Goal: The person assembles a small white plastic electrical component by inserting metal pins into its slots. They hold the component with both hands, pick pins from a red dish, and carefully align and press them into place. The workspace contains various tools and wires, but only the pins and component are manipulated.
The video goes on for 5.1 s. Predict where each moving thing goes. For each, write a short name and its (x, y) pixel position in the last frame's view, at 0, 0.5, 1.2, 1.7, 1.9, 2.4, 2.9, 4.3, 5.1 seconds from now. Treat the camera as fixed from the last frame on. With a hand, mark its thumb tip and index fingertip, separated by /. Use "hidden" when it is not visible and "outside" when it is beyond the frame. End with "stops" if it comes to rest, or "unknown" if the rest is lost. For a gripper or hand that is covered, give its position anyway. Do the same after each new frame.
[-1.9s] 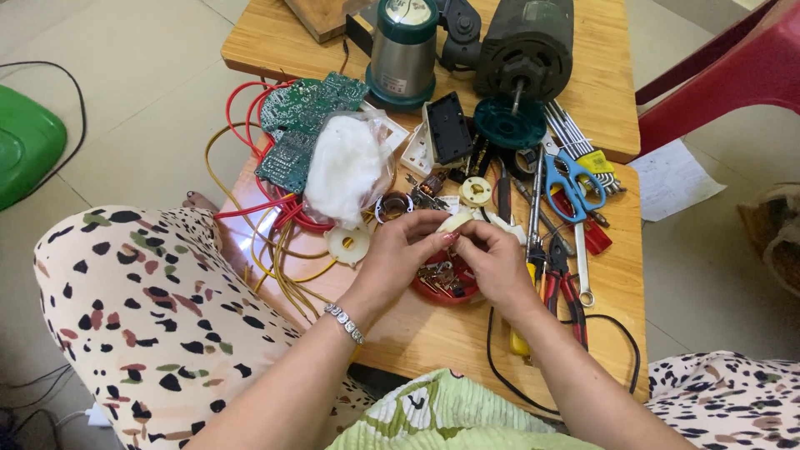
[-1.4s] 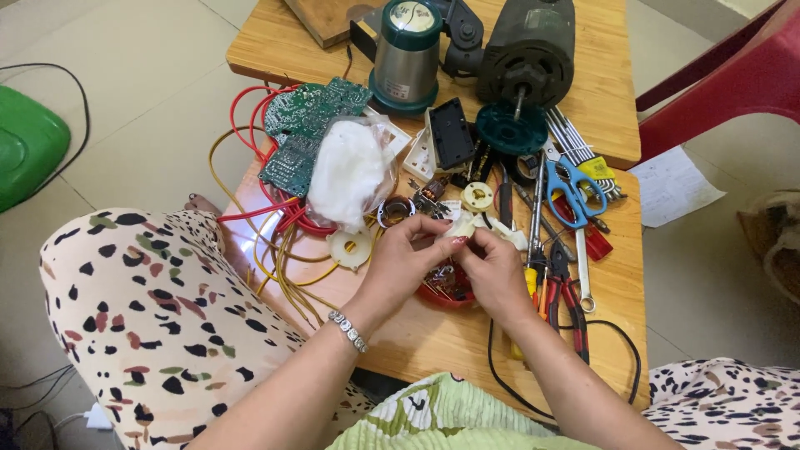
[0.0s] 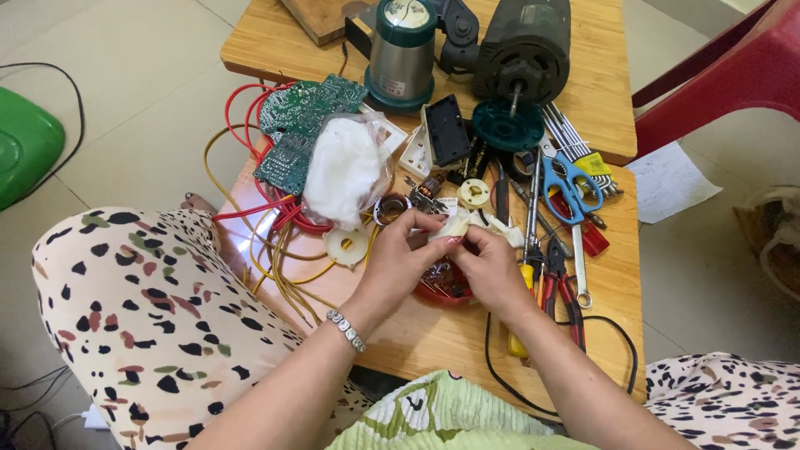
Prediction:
small round white plastic component: (456, 225) (454, 221) (452, 230) (450, 234) (448, 234) (443, 232) (443, 231) (447, 224) (441, 228)
left hand: (458, 241)/(443, 229) (454, 230)/(442, 219) (452, 242)/(439, 232) (453, 243)/(437, 234) (453, 246)/(433, 237) (449, 252)/(430, 241) (452, 251)/(432, 219) (459, 246)/(441, 199) (465, 253)/(443, 210)
right hand: (441, 245)/(441, 252) (444, 238)/(444, 248) (440, 244)/(453, 257) (437, 247)/(446, 255) (441, 247)/(449, 258) (446, 249)/(446, 257) (439, 250)/(443, 258) (446, 242)/(441, 247) (462, 214)/(456, 206)

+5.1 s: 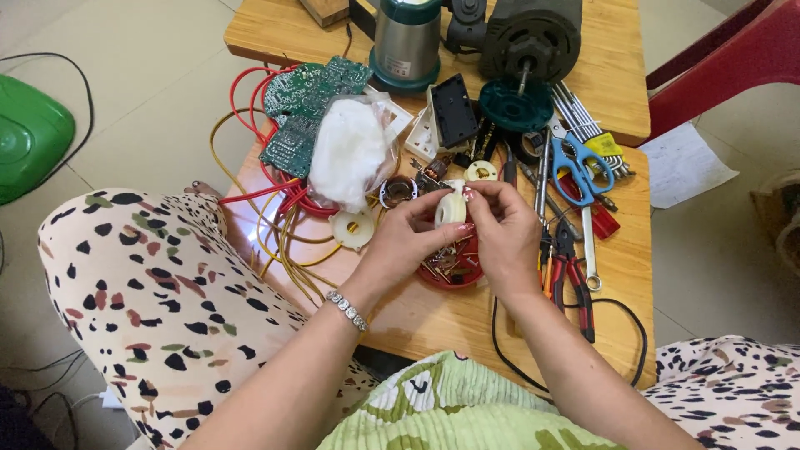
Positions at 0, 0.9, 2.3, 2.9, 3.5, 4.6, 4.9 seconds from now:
left hand: (475, 235)/(453, 194) (468, 223)/(446, 195) (465, 235)/(447, 176) (467, 242)/(453, 185) (466, 235)/(454, 191) (474, 255)/(458, 182) (464, 245)/(448, 175)

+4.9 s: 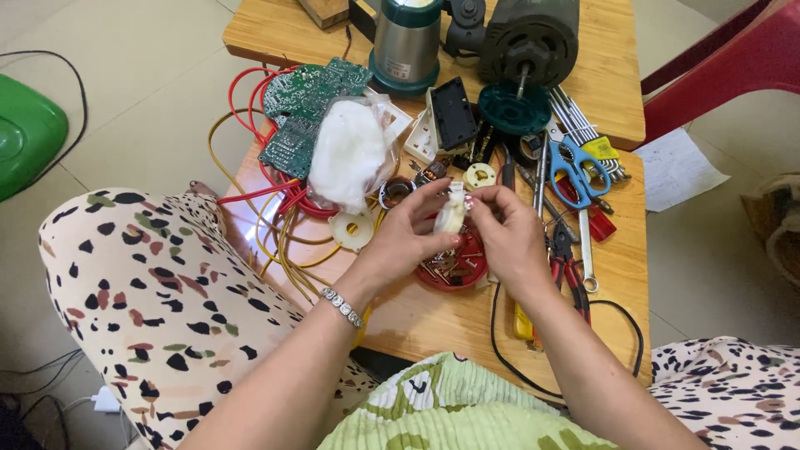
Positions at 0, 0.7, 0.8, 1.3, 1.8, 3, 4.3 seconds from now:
small round white plastic component: (450, 216) (456, 207) (455, 209) (449, 199) (439, 202) (449, 220) (448, 217)
left hand: (463, 245)/(448, 175) (471, 242)/(459, 182) (469, 242)/(459, 180) (465, 221)/(455, 176) (463, 229)/(434, 180) (465, 251)/(450, 197) (465, 237)/(436, 173)
right hand: (472, 207)/(466, 201) (494, 201)/(488, 194) (486, 202)/(483, 196) (481, 196)/(483, 191) (460, 205)/(461, 191) (468, 208)/(466, 201) (477, 215)/(472, 206)

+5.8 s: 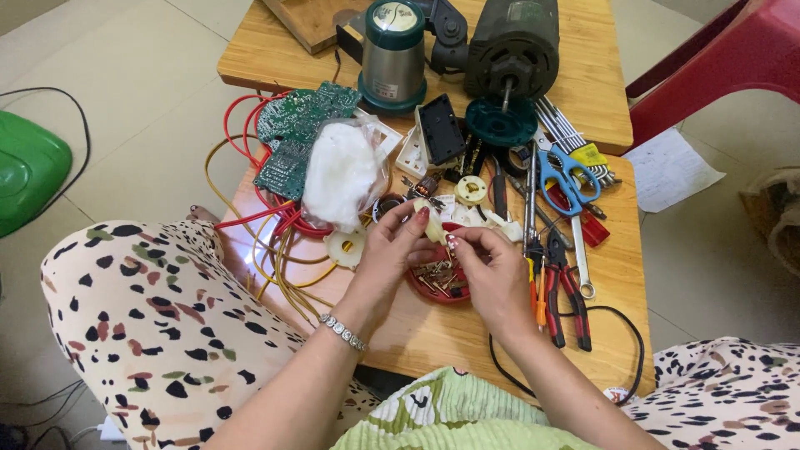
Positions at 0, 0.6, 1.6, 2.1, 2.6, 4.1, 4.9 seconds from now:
small round white plastic component: (431, 224) (451, 240) (438, 231) (433, 225) (439, 230) (440, 233) (445, 238)
left hand: (425, 211)/(420, 206) (451, 238)/(445, 220) (440, 226)/(431, 212) (430, 220)/(423, 206) (440, 227)/(432, 209) (431, 212)/(433, 213) (451, 235)/(442, 210)
right hand: (455, 246)/(449, 241) (461, 222)/(457, 217) (457, 228)/(450, 224) (455, 240)/(449, 234) (460, 231)/(452, 228) (464, 229)/(459, 223) (460, 240)/(458, 237)

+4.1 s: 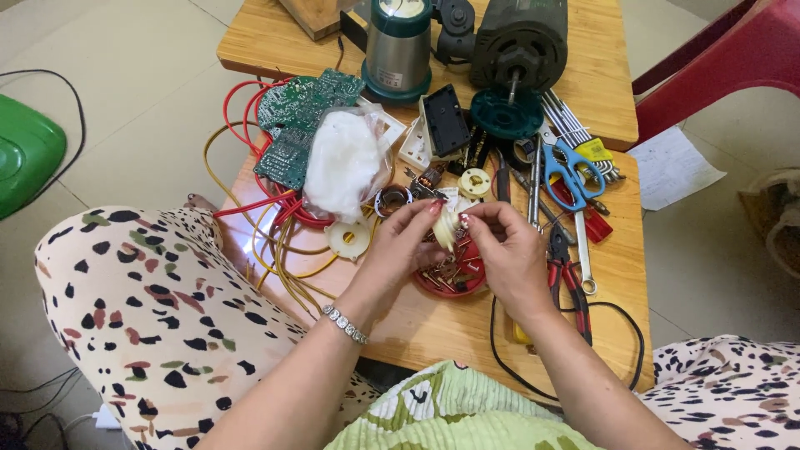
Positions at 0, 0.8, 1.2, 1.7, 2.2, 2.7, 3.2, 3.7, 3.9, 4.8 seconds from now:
left hand: (437, 204)/(438, 205) (456, 228)/(447, 202) (451, 214)/(441, 211) (465, 246)/(454, 205) (455, 219)/(445, 207) (461, 233)/(450, 201) (465, 250)/(456, 205) (454, 225)/(443, 205) (461, 250)/(451, 198) (458, 237)/(448, 193)
right hand: (469, 222)/(465, 216) (464, 233)/(462, 230) (458, 231)/(455, 229) (465, 234)/(461, 233) (461, 234)/(456, 235) (461, 235)/(459, 234) (460, 233)/(458, 239) (462, 232)/(460, 231) (464, 233)/(459, 231) (457, 231)/(452, 236)

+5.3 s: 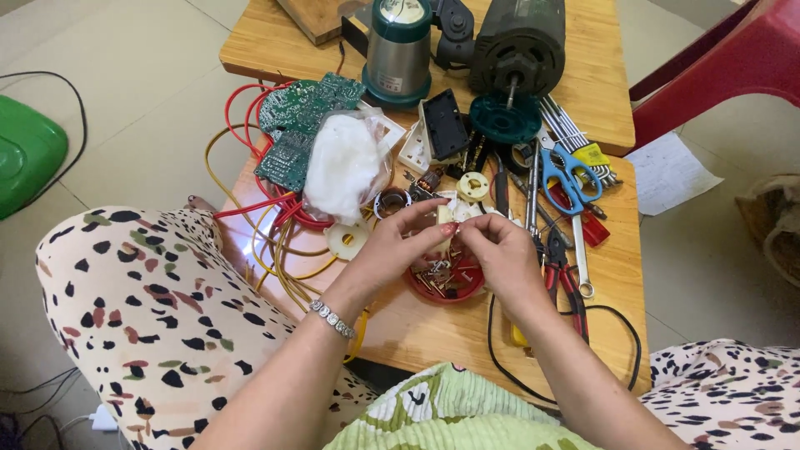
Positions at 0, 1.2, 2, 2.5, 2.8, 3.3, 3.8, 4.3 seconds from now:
small round white plastic component: (445, 225) (432, 208) (430, 217) (437, 220) (432, 219) (435, 224) stops
left hand: (454, 232)/(445, 202) (441, 216)/(424, 181) (428, 200)/(428, 200) (433, 202)/(434, 204) (425, 196)/(428, 206) (430, 202)/(433, 214) (437, 210)/(428, 210) (434, 211)/(425, 203)
right hand: (460, 234)/(456, 235) (451, 234)/(449, 221) (453, 228)/(450, 223) (455, 224)/(452, 217) (450, 230)/(443, 220) (451, 229)/(446, 224) stops

